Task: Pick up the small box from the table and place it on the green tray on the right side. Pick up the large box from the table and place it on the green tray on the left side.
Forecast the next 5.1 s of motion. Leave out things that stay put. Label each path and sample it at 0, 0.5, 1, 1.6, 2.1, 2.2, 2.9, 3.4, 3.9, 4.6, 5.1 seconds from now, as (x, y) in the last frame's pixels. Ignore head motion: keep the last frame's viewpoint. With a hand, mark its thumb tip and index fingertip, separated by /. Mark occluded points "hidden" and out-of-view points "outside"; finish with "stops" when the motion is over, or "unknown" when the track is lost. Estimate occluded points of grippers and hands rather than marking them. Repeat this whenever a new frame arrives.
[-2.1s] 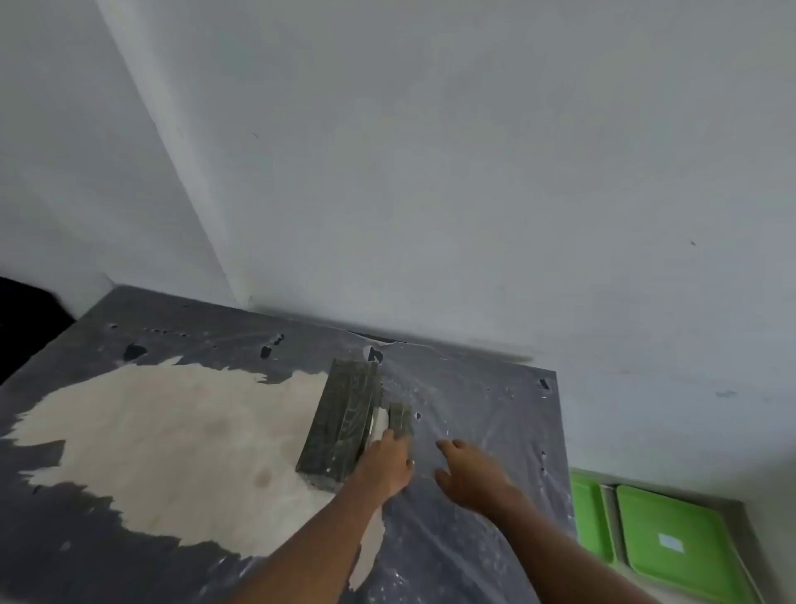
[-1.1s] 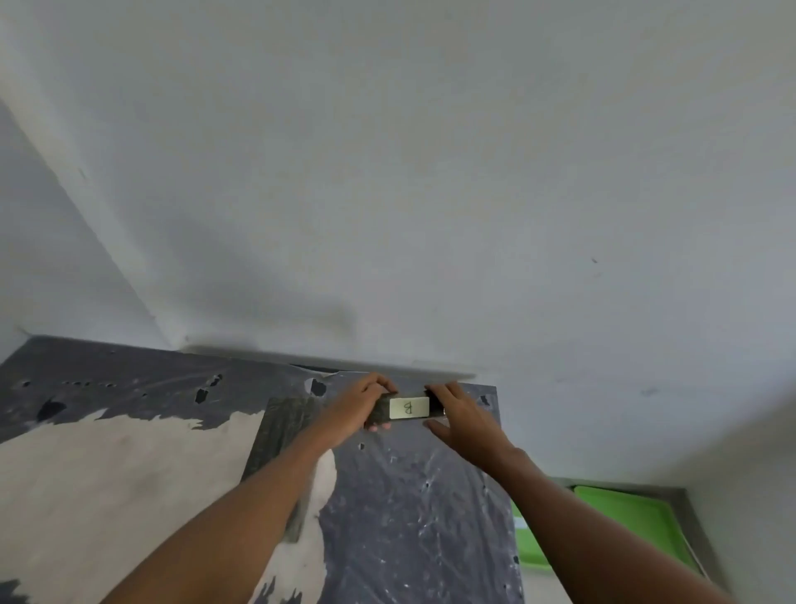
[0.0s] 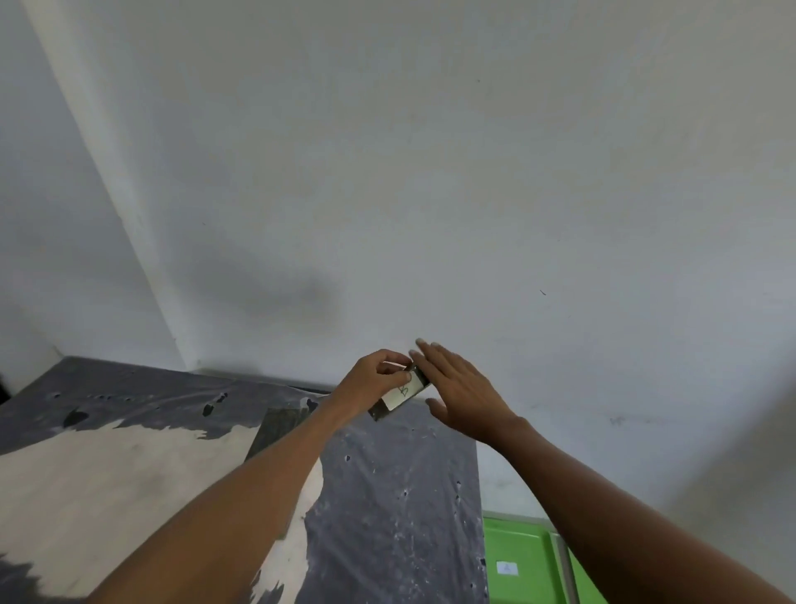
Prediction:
small black box labeled B: (400, 390) (408, 401) (501, 443) (686, 537) (685, 546) (681, 547) (610, 582) (602, 566) (585, 552) (592, 553) (592, 553)
left hand: (409, 372)/(408, 362) (391, 391)/(396, 385) (491, 431)/(494, 425) (644, 537)/(645, 535) (635, 533)/(635, 527) (632, 534)/(633, 530) (578, 575)/(578, 569) (572, 568)/(573, 562) (568, 570)/(568, 562) (564, 567)/(565, 558) (600, 522)/(597, 510)
right hand: (428, 398)/(416, 348) (421, 420)/(422, 386) (519, 465)/(514, 431) (721, 552)/(697, 522) (711, 566)/(693, 542) (706, 566)/(688, 542) (623, 590)/(616, 574) (616, 576)/(609, 562) (602, 571)/(594, 555) (613, 578)/(605, 562) (659, 522)/(647, 498)

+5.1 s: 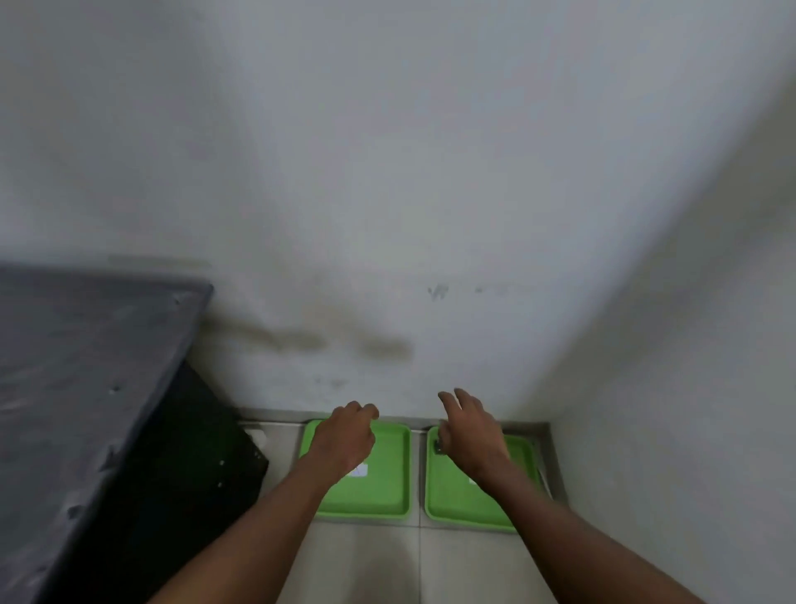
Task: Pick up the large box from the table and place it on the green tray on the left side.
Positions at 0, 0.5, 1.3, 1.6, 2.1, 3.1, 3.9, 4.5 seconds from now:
left hand: (365, 428)/(375, 411) (226, 184)/(258, 147) outside outside outside outside outside outside
right hand: (447, 421)/(444, 392) (419, 158)/(422, 97) outside outside outside outside outside outside

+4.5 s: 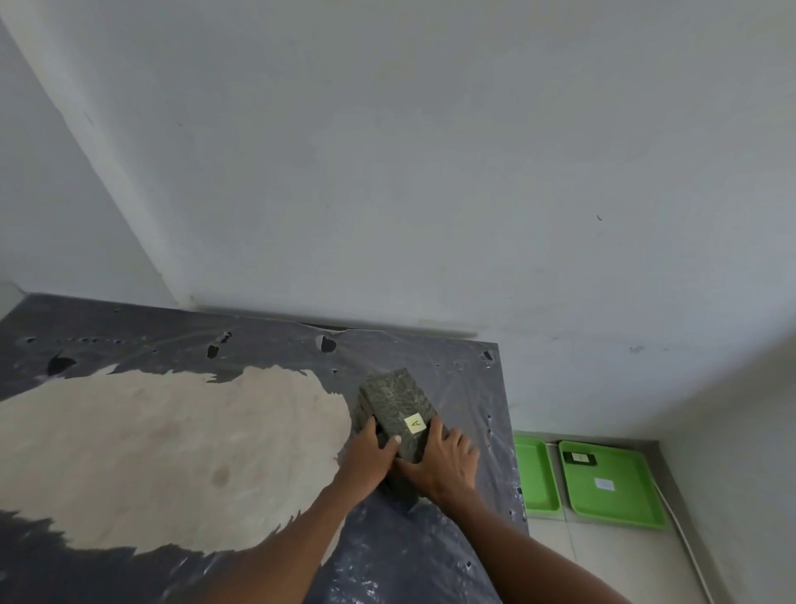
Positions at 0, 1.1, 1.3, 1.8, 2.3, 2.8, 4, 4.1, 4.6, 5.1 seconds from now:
large black wrapped box labeled A: (399, 426) (378, 449) (381, 448) (409, 441) (530, 402) (611, 445) (558, 466) (548, 464) (520, 456) (509, 448)
left hand: (399, 439)/(377, 419) (353, 499)/(382, 414) (366, 491)/(370, 407) (387, 481)/(403, 403) (533, 469)/(531, 366) (612, 515)/(605, 412) (567, 498)/(550, 450) (553, 495)/(539, 450) (521, 483)/(513, 441) (506, 465)/(500, 429)
right hand: (392, 454)/(437, 421) (405, 485)/(407, 411) (399, 482)/(405, 411) (429, 492)/(446, 408) (590, 462)/(591, 374) (680, 526)/(696, 422) (623, 503)/(627, 461) (602, 501)/(605, 463) (558, 491)/(561, 459) (537, 475)/(542, 448)

